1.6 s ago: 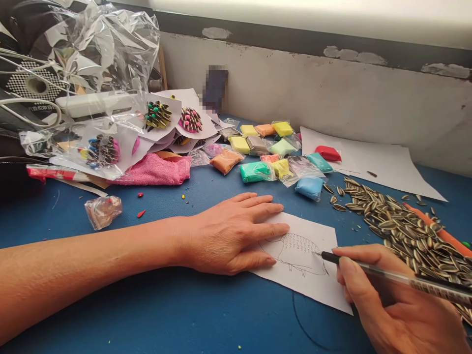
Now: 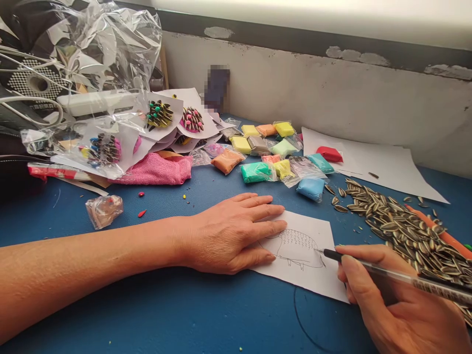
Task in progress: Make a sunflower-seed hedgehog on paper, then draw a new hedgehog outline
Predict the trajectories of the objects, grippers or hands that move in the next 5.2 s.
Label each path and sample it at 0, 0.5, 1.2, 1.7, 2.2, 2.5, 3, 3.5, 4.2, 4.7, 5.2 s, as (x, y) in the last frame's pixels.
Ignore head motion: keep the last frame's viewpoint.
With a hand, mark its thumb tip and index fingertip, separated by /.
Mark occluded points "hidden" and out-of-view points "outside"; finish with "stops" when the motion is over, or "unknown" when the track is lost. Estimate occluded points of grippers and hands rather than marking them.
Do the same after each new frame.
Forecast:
clear pen with black grip: (397, 277) (399, 279) (401, 275) (398, 278) (368, 294) (364, 292) (363, 291) (366, 291) (365, 290) (364, 291) (367, 286)
right hand: (343, 261)/(338, 254) (347, 262)/(339, 261) (345, 256)/(339, 257) (350, 264)/(344, 266) (312, 270)/(305, 256) (307, 272)/(297, 252) (308, 270)/(299, 255) (314, 268)/(306, 254) (310, 270)/(303, 254) (311, 271)/(304, 257) (312, 266)/(305, 249)

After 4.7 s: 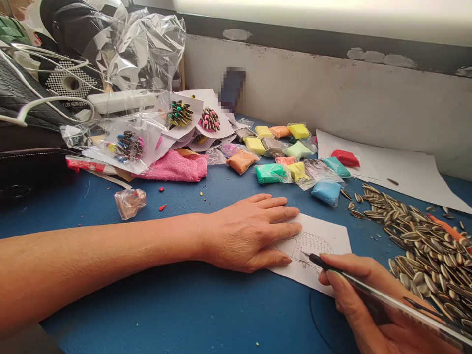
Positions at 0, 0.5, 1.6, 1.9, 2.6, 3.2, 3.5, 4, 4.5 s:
clear pen with black grip: (389, 301) (391, 296) (392, 287) (395, 288) (396, 286) (396, 289) (399, 292) stops
right hand: (330, 276)/(322, 262) (330, 272)/(322, 254) (338, 266)/(330, 254) (340, 266)/(330, 254) (345, 264)/(337, 255) (339, 269)/(332, 260) (349, 268)/(339, 258) (345, 266)/(337, 257) (347, 268)/(340, 260)

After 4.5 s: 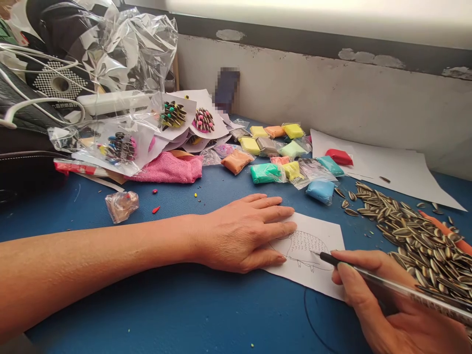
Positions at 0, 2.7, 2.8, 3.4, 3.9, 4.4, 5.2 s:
clear pen with black grip: (393, 286) hidden (405, 284) (407, 286) (412, 280) (412, 283) (401, 297)

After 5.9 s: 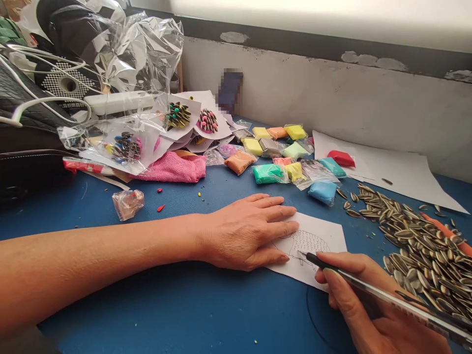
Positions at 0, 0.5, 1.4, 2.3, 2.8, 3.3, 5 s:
right hand: (325, 276)/(317, 258) (322, 276)/(314, 259) (322, 277)/(312, 261) (330, 274)/(324, 261) (328, 272)/(321, 258) (330, 276)/(322, 262) (337, 276)/(329, 265)

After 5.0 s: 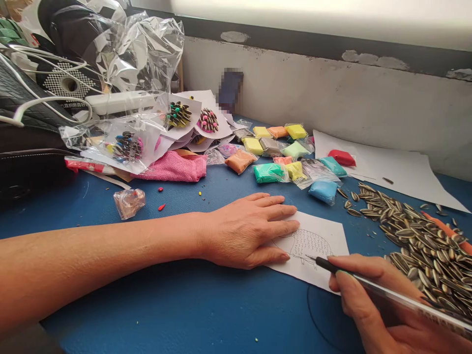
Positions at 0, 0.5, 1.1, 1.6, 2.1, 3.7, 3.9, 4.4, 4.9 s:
clear pen with black grip: (391, 295) (391, 291) (392, 293) (391, 292) (391, 294) (391, 285) (390, 286) stops
right hand: (338, 274)/(330, 263) (334, 270)/(326, 255) (334, 272)/(327, 258) (337, 272)/(329, 260) (335, 274)/(329, 261) (342, 265)/(334, 257) stops

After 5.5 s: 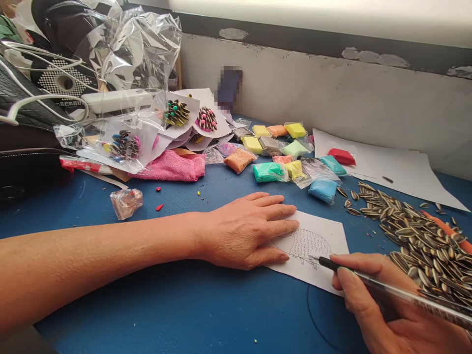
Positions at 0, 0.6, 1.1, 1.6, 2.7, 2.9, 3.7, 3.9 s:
clear pen with black grip: (392, 291) (396, 286) (399, 291) (398, 290) (401, 287) (402, 286) (404, 290) (406, 292)

